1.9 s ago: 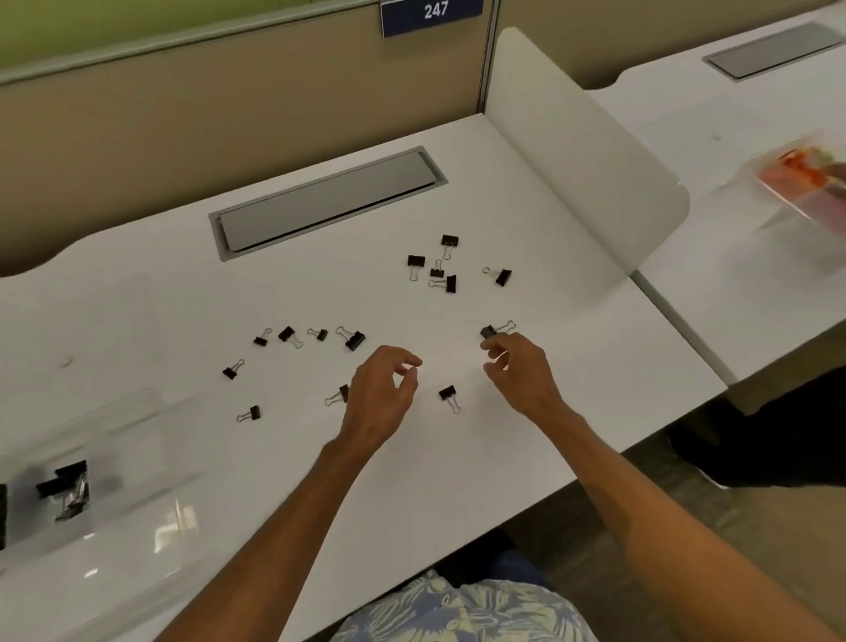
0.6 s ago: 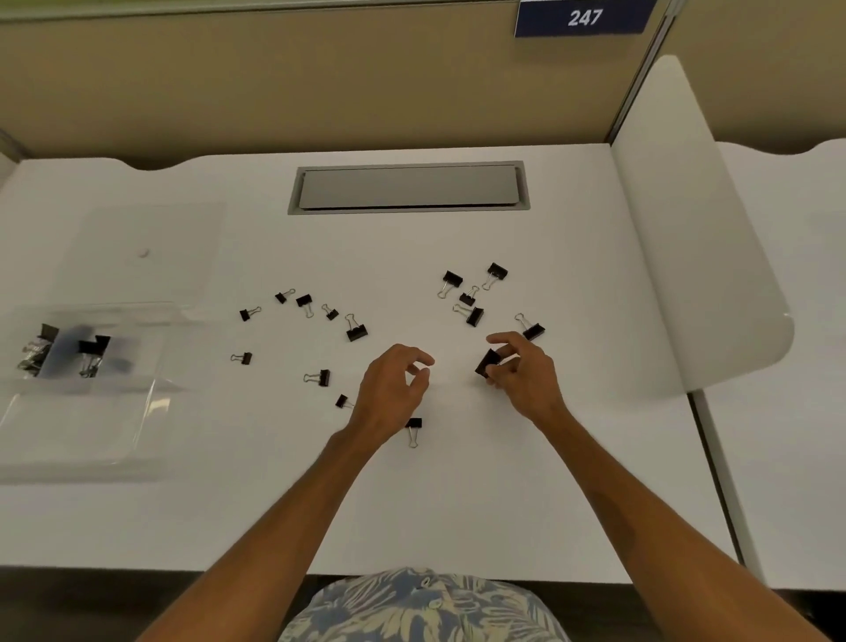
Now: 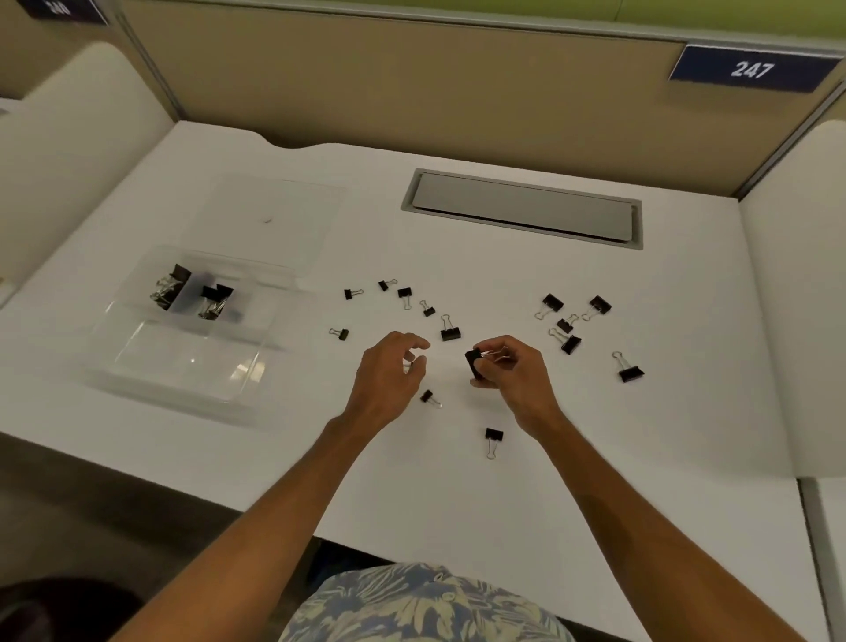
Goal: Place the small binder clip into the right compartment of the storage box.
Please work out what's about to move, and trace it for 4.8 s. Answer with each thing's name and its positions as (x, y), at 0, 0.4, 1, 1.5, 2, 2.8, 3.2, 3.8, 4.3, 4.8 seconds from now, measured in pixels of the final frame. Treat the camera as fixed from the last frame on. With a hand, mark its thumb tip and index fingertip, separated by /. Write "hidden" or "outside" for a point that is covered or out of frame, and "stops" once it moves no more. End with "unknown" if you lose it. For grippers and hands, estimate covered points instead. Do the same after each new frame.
large black binder clip: (476, 363) (337, 335) (207, 287) (217, 289) (224, 291) stops
medium black binder clip: (570, 344) (570, 344) (570, 344) (570, 344) (570, 344) (570, 344) (570, 344) (577, 343) (593, 338) (590, 335)
medium black binder clip: (551, 303) (551, 303) (551, 303) (551, 303) (551, 303) (551, 303) (551, 303) (551, 303) (557, 304) (535, 294)
left hand: (421, 357)/(428, 346) (287, 325)/(293, 310) (166, 293)/(174, 278) (169, 287)/(179, 274) (251, 288)/(262, 276) (479, 341)/(494, 330) (506, 334)/(517, 322) (535, 317)/(544, 306) (568, 300)/(560, 279) (545, 296)/(543, 286)
right hand: (479, 365)/(477, 351) (336, 342)/(347, 321) (208, 292)/(204, 283) (217, 288)/(208, 286) (304, 306)/(299, 300) (556, 368)/(553, 360) (565, 354)/(581, 330) (571, 350)/(581, 332) (588, 339)/(597, 326) (595, 331)/(593, 328)

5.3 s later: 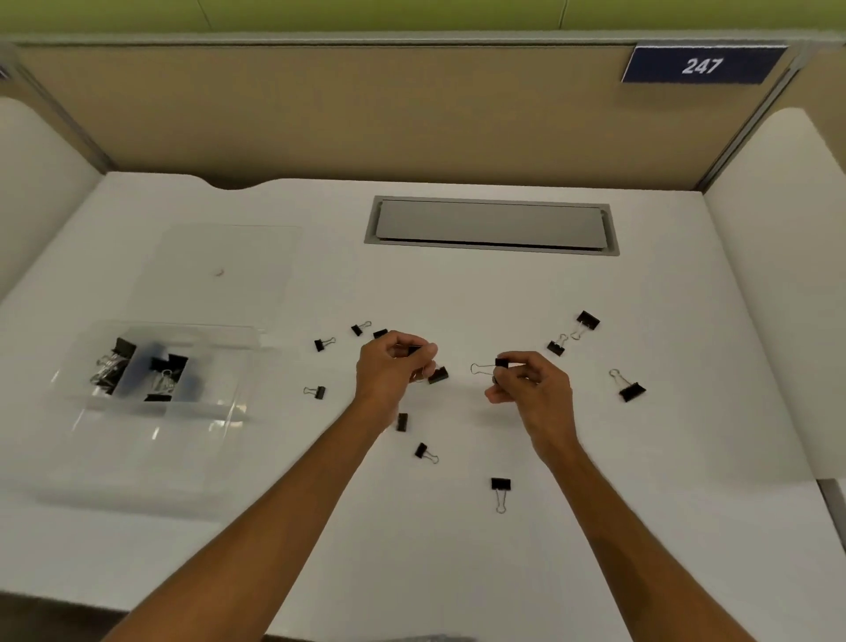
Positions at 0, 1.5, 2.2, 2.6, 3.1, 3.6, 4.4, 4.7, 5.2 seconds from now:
medium black binder clip: (500, 365) (228, 367) (231, 374) stops
medium black binder clip: (408, 351) (229, 358) (229, 363) stops
medium black binder clip: (438, 376) (438, 376) (438, 376) (438, 376) (438, 376) (446, 379) (540, 393) (545, 388) (480, 379)
medium black binder clip: (631, 390) (631, 390) (631, 390) (631, 390) (631, 390) (631, 390) (631, 390) (631, 391) (565, 402)
left hand: (435, 352)/(426, 350) (214, 342)/(219, 343) (217, 339)/(232, 334) (314, 371)/(330, 368) (422, 390)/(429, 372) (439, 382)/(441, 379) (549, 405)/(549, 386) (559, 401)/(549, 366) (486, 391)/(484, 373)
right hand: (500, 372)/(498, 361) (215, 370)/(220, 377) (275, 355)/(268, 349) (387, 385)/(377, 375) (511, 416)/(497, 406) (547, 417)/(533, 407) (616, 405)/(647, 379) (626, 401)/(637, 384) (551, 418)/(564, 395)

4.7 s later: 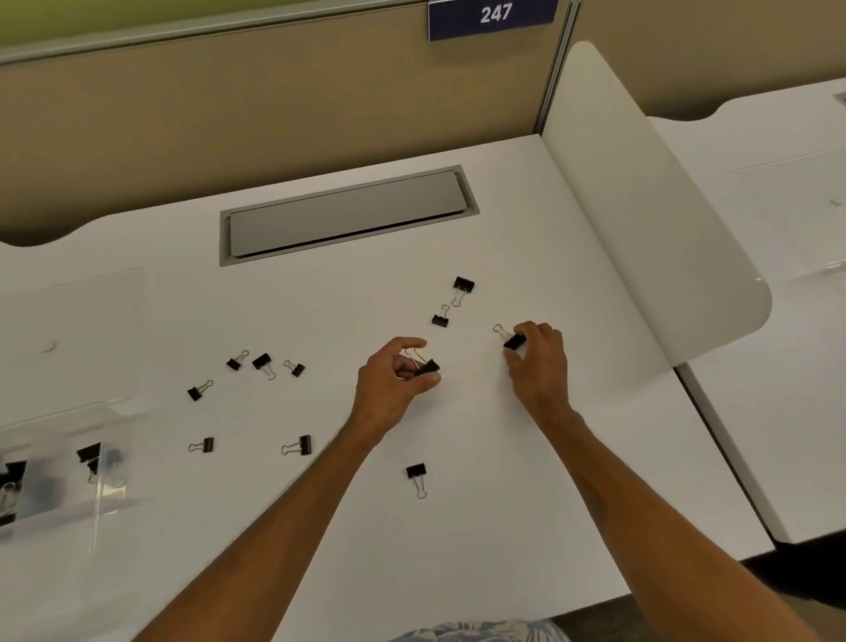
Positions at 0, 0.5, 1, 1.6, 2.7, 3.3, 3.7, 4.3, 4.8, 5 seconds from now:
medium black binder clip: (427, 368) (361, 380) (166, 441) (11, 473) hidden hidden hidden hidden hidden hidden
medium black binder clip: (514, 340) (450, 374) (271, 419) (84, 462) (96, 481) (96, 481) (96, 481) hidden hidden hidden
medium black binder clip: (463, 285) (463, 285) (463, 285) (463, 285) (463, 285) (463, 285) (463, 285) (463, 285) (465, 292) (479, 299)
left hand: (441, 376)/(425, 345) (368, 391)/(362, 374) (165, 453)/(180, 442) (11, 476)/(3, 472) (18, 460)/(31, 443) (169, 434)/(180, 413) (312, 410)/(317, 389) (389, 355)/(386, 325) (403, 341)/(401, 313) (398, 340)/(396, 312)
right hand: (510, 352)/(515, 333) (438, 395)/(443, 369) (265, 437)/(252, 416) (63, 485)/(59, 466) (73, 463)/(67, 455) (255, 428)/(247, 420) (393, 390)/(384, 383) (470, 309)/(461, 291) (485, 301)/(462, 288) (485, 304)/(475, 291)

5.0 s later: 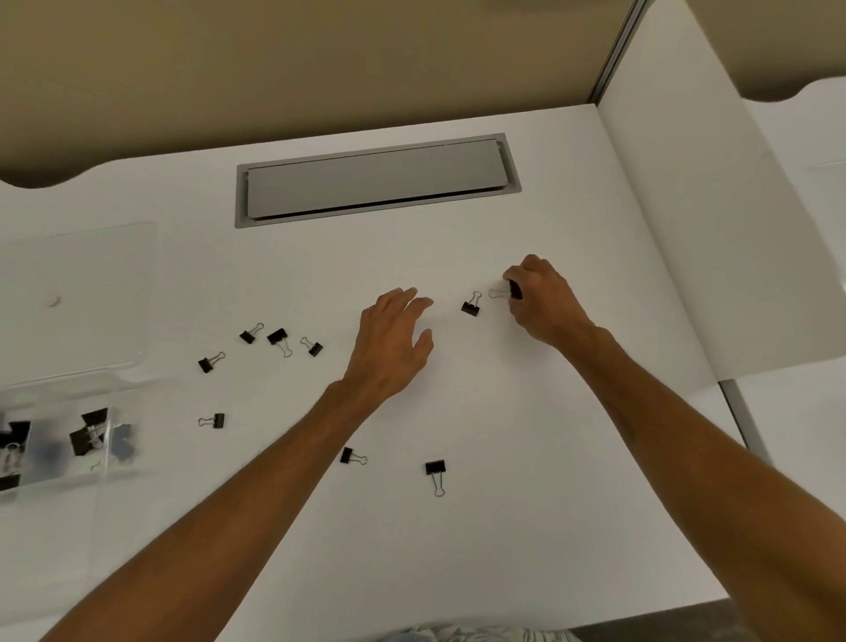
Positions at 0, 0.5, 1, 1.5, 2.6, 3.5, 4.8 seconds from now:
medium black binder clip: (514, 289) (463, 343) (280, 392) (79, 429) hidden hidden hidden
small black binder clip: (278, 336) (278, 336) (278, 336) (278, 336) (278, 336) (288, 343) outside
small black binder clip: (315, 431) (315, 431) (315, 431) (315, 431) (315, 431) (315, 431) (131, 468)
left hand: (427, 329)/(426, 298) (372, 368)/(364, 330) (188, 420)/(174, 381) outside (124, 410)/(124, 372) (248, 352)/(271, 343) outside
right hand: (522, 295)/(511, 280) (455, 357)/(450, 344) (276, 407)/(254, 394) (64, 440)/(44, 425) (199, 406)/(195, 401) (353, 372)/(342, 370) (132, 494)/(104, 478)

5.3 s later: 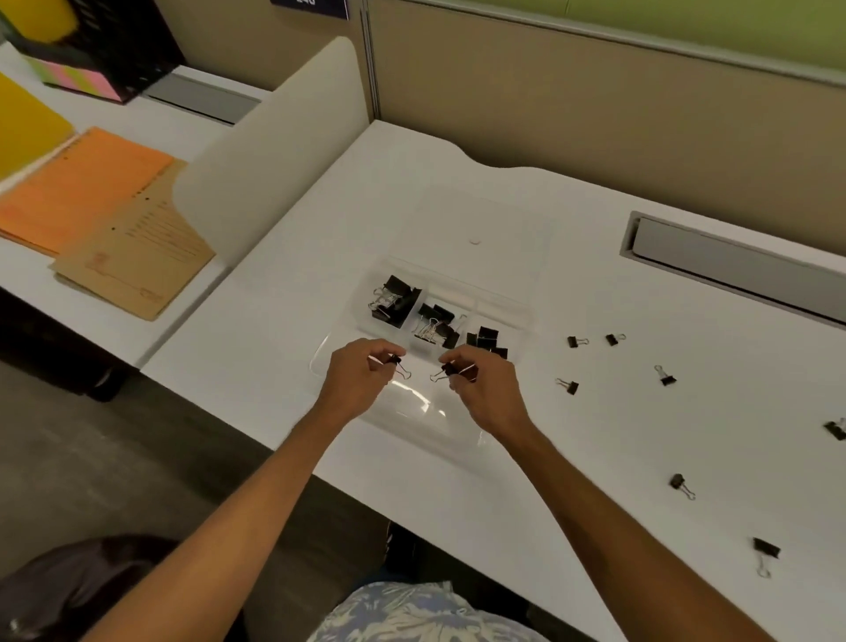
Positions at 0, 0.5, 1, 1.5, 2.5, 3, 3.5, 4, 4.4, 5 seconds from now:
small black binder clip: (393, 360) (414, 364) (418, 371) stops
small black binder clip: (451, 368) (421, 388) stops
small black binder clip: (767, 548) (767, 548) (767, 548) (767, 548) (767, 545) (803, 485) (765, 428) (746, 417) (719, 413) (537, 372)
small black binder clip: (835, 430) (835, 430) (835, 430) (835, 430) (835, 430) (835, 430) (835, 430) (832, 432) (795, 436) (594, 390)
left hand: (392, 365)/(402, 351) (413, 360)/(423, 356) (422, 350)/(424, 354) (541, 393)/(551, 387) (719, 500)/(725, 489) (813, 489)/(808, 485) (770, 428)/(767, 425) (752, 419)/(748, 414) (729, 412)/(731, 409) (546, 385)/(539, 371)
right hand: (455, 377)/(443, 359) (414, 383)/(412, 373) (430, 373)/(423, 365) (596, 439)/(586, 428) (773, 552)/(775, 539) (800, 493)/(817, 474) outside outside/(843, 432) (794, 442)/(816, 420) (603, 395)/(599, 390)

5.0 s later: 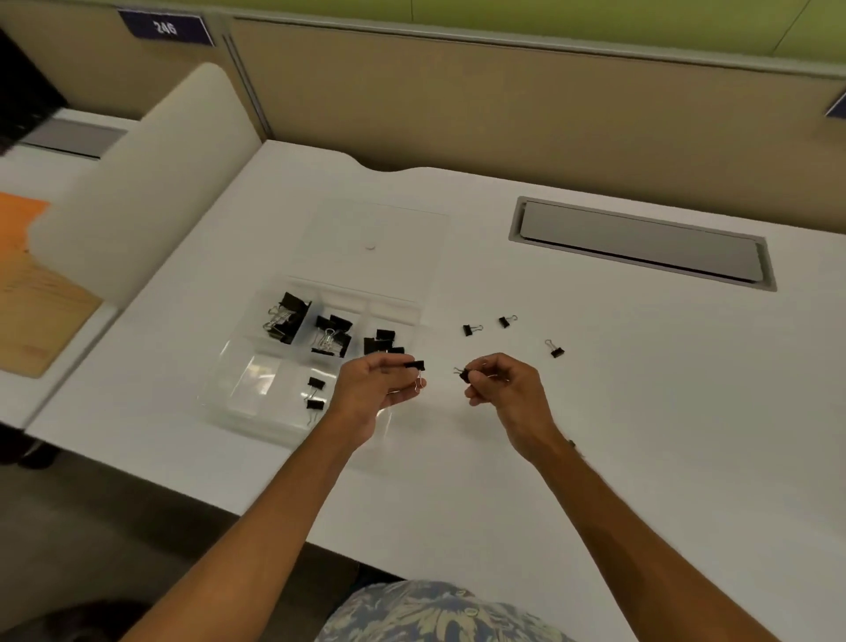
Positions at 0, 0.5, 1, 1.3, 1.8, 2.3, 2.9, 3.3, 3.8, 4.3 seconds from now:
small black binder clip: (415, 365) (316, 378) (307, 390) (304, 390) (301, 393) stops
small black binder clip: (465, 375) (337, 375) (309, 391) (308, 396) (315, 397) hidden hidden hidden hidden hidden
small black binder clip: (571, 445) (571, 445) (571, 445) (571, 445) (571, 445) (571, 445) (571, 445) (571, 445) (563, 424) (548, 413)
left hand: (416, 377)/(412, 365) (311, 391)/(312, 367) (300, 394)/(307, 382) (294, 389)/(299, 381) (292, 374)/(298, 364) (391, 382)/(398, 379) (463, 395)/(469, 388) (464, 389)/(469, 380) (474, 381)/(473, 358) (473, 370)/(468, 360)
right hand: (473, 378)/(468, 374) (348, 381)/(343, 370) (316, 382)/(316, 370) (318, 381)/(317, 368) (326, 364)/(324, 357) (440, 391)/(434, 385) (576, 460)/(581, 439) (570, 454)/(569, 444) (555, 428)/(569, 423) (541, 419)/(550, 410)

